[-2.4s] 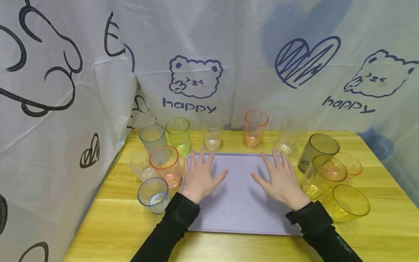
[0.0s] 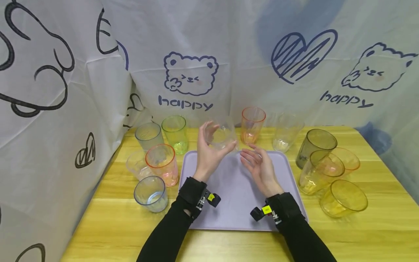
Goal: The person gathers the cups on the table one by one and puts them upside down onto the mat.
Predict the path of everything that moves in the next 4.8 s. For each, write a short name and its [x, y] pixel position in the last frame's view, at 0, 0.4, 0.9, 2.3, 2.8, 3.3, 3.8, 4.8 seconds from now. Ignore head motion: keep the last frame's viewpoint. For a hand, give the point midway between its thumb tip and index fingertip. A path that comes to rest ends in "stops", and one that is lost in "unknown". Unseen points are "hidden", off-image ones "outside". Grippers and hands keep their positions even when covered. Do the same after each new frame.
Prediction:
clear plastic cup: [223, 135] [228, 146] [236, 150] [245, 157] [243, 161] [239, 159] [214, 151] [203, 151]
left hand: [221, 131] [221, 140] [228, 146] [241, 159] [242, 161] [235, 160] [215, 152] [207, 143]

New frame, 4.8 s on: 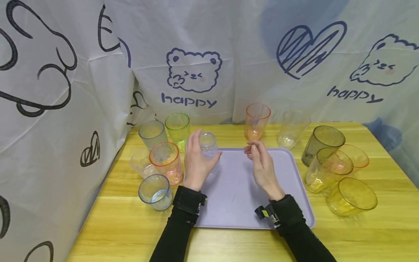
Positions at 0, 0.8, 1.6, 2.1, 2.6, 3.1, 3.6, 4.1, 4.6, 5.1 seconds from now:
clear plastic cup: [207, 148] [200, 146] stops
pink plastic cup: [256, 122] [256, 122] [256, 122] [256, 122] [256, 122] [256, 122] [256, 122] [256, 123] [255, 125] [256, 133]
left hand: [210, 141] [206, 141] [209, 140] [223, 138] [229, 125] [230, 122] [230, 123] [229, 123] [229, 124] [234, 137]
right hand: [247, 144] [239, 146] [241, 147] [251, 143] [258, 129] [257, 120] [253, 115] [253, 116] [255, 117] [264, 128]

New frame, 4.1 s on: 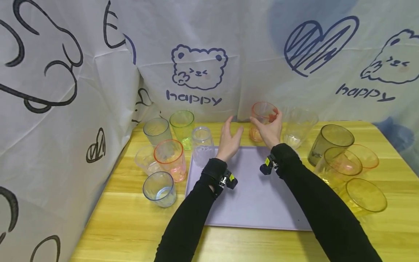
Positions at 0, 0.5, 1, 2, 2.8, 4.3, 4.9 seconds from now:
pink plastic cup: [262, 122] [261, 123] [262, 132] [258, 144] [256, 144] [243, 153] [242, 151]
left hand: [234, 121] [234, 122] [240, 135] [246, 148] [245, 147] [245, 144] [244, 140]
right hand: [258, 114] [261, 116] [270, 126] [267, 136] [266, 138] [238, 154] [236, 155]

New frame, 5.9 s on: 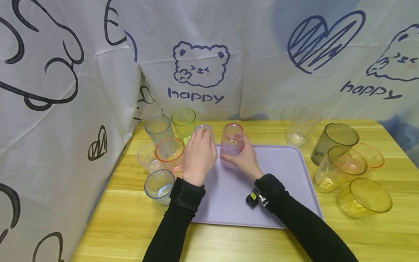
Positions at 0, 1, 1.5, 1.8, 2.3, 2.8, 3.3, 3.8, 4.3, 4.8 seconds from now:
left hand: [210, 132] [210, 138] [211, 136] [211, 135] [208, 140] [187, 147] [183, 145] [184, 152] stops
right hand: [226, 145] [229, 148] [229, 149] [231, 147] [235, 141] [214, 153] [206, 159] [202, 163] [203, 163] [210, 160]

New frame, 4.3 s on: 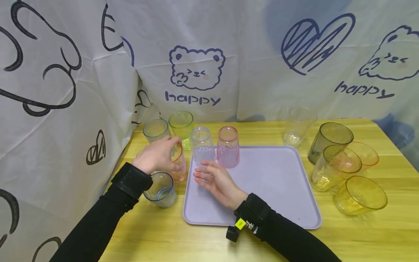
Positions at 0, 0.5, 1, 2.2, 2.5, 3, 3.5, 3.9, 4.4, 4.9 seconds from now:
pink plastic cup: [173, 160] [175, 157] [194, 164] [248, 139] [252, 138] [260, 147] [266, 150] [266, 150] [269, 146] [269, 139]
left hand: [182, 157] [181, 154] [198, 159] [237, 139] [241, 140] [252, 147] [257, 152] [251, 147] [236, 138] [227, 134]
right hand: [201, 164] [207, 162] [224, 158] [268, 131] [268, 132] [269, 133] [273, 133] [273, 134] [274, 132] [270, 124]

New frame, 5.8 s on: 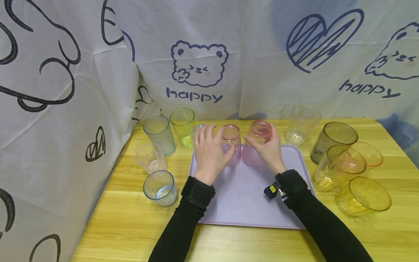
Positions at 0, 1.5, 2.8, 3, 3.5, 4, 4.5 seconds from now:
left hand: [228, 135] [229, 137] [228, 137] [228, 137] [223, 132] [202, 121] [170, 113]
right hand: [248, 130] [253, 145] [252, 146] [253, 145] [255, 130] [240, 123] [202, 130]

